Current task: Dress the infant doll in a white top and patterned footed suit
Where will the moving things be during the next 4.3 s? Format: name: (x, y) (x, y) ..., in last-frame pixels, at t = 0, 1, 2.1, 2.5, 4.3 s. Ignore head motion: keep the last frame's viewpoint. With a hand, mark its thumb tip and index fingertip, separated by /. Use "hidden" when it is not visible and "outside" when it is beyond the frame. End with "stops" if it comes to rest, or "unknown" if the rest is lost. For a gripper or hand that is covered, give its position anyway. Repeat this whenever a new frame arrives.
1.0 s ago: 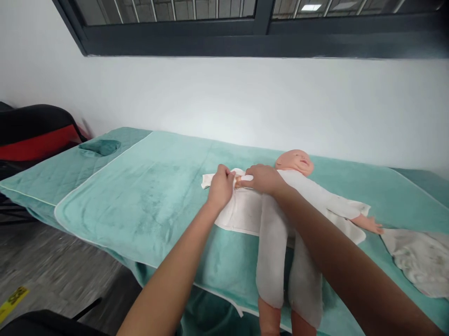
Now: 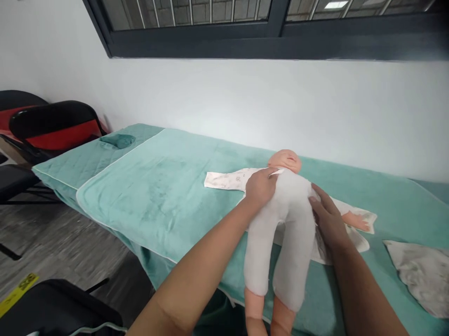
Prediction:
infant doll: (286, 207) (276, 216) (274, 215) (270, 213) (270, 214)
white baby top: (265, 191) (265, 201) (269, 193) (271, 190) (309, 202)
left hand: (276, 175)/(281, 173) (214, 194)/(218, 188) (232, 222)/(239, 224) (326, 200)/(335, 200) (301, 175)/(312, 177)

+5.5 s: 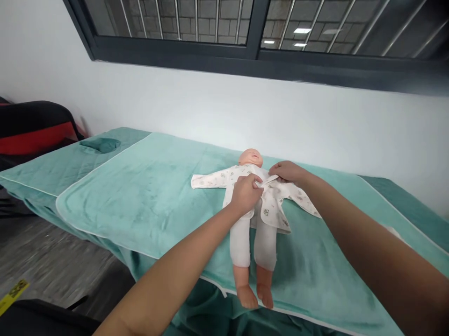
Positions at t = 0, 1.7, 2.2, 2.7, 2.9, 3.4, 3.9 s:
infant doll: (254, 213) (253, 210) (253, 199) (251, 188) stops
white baby top: (260, 194) (256, 182) stops
patterned baby pants: (393, 232) hidden (289, 219) (288, 211) (291, 215) (270, 244) (240, 239)
left hand: (260, 190)/(262, 185) (237, 218)/(227, 203) (251, 204)/(246, 183) (240, 199)/(235, 187) (253, 213)/(252, 196) (261, 205)/(259, 196) (248, 181)/(246, 179)

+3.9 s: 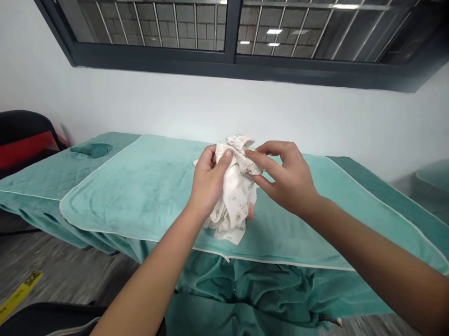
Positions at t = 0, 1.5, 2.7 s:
patterned baby pants: (232, 189) (238, 220) (245, 214)
left hand: (233, 150)/(232, 152) (243, 200)/(242, 208) (240, 196)/(239, 190)
right hand: (256, 170)/(241, 155) (256, 182)/(246, 184) (249, 192)/(238, 194)

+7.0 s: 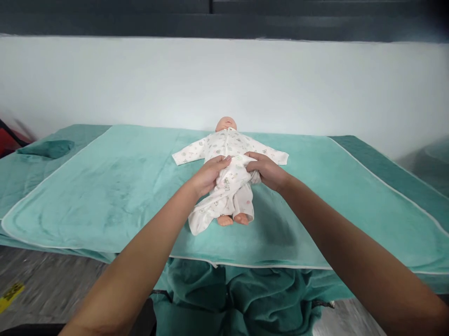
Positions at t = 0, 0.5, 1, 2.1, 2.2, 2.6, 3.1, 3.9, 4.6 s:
patterned baby pants: (226, 193) (224, 196) (219, 206) (222, 201) (224, 201) (226, 206) (232, 219) (226, 225) (220, 212)
left hand: (237, 159)/(234, 164) (232, 160)/(233, 164) (169, 242)/(175, 237) (223, 179)/(218, 180) (223, 179)/(218, 179) (217, 193)/(224, 185) (229, 199)/(229, 197) (210, 215)/(212, 221) (211, 185)/(212, 180)
right hand: (245, 170)/(242, 165) (230, 180)/(232, 180) (219, 219)/(217, 208) (225, 193)/(221, 188) (218, 201)/(218, 187) (234, 183)/(235, 182) (227, 207)/(227, 202) (230, 207)/(229, 209) (226, 198)/(229, 200)

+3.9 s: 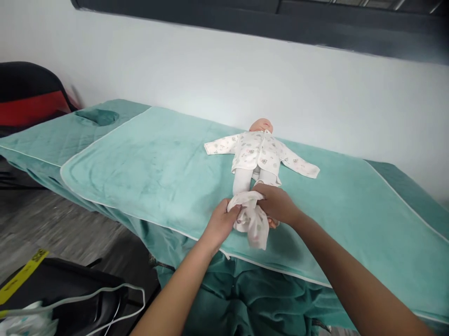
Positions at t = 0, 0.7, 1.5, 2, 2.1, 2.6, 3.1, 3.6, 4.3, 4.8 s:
patterned baby pants: (251, 217) (244, 204) (247, 187) (251, 192) (251, 192) (251, 192) (251, 192) (251, 191) (253, 187) (254, 185)
left hand: (240, 203)/(239, 209) (239, 177)/(240, 173) (235, 168)/(237, 163) (250, 162)/(248, 149) (251, 163)/(250, 151) (254, 167)/(252, 155) (206, 154)/(207, 149) (234, 168)/(235, 167) (239, 174)/(241, 167) (235, 164)/(234, 168)
right hand: (257, 200)/(256, 202) (255, 192)/(258, 194) (253, 175)/(254, 173) (259, 167)/(264, 163) (258, 165)/(263, 163) (261, 164)/(264, 162) (313, 186)/(320, 185) (273, 187)/(275, 186) (279, 168)/(282, 172) (273, 158)/(274, 161)

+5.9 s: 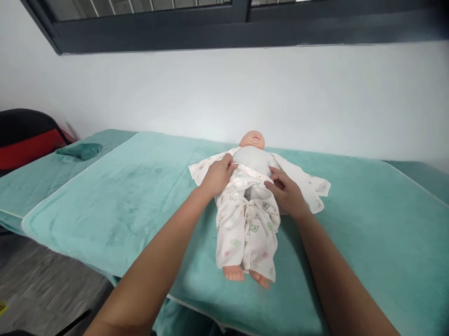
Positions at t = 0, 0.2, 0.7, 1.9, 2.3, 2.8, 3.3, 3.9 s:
infant doll: (250, 185) (250, 185) (250, 185) (248, 171) (251, 167) (248, 164) stops
patterned baby pants: (247, 224) (248, 219) (246, 215) (245, 207) (252, 208) stops
left hand: (235, 164)/(231, 169) (238, 157)/(235, 160) (229, 173)/(229, 176) (235, 167)/(227, 165) (235, 167)/(229, 165) (236, 165)/(232, 166) (237, 162)/(229, 166) (238, 152)/(235, 154)
right hand: (267, 183)/(270, 186) (270, 169)/(275, 173) (269, 167)/(274, 178) (269, 172)/(277, 173) (270, 166)/(276, 166) (269, 168)/(271, 169) (271, 166)/(269, 169) (268, 160)/(267, 164)

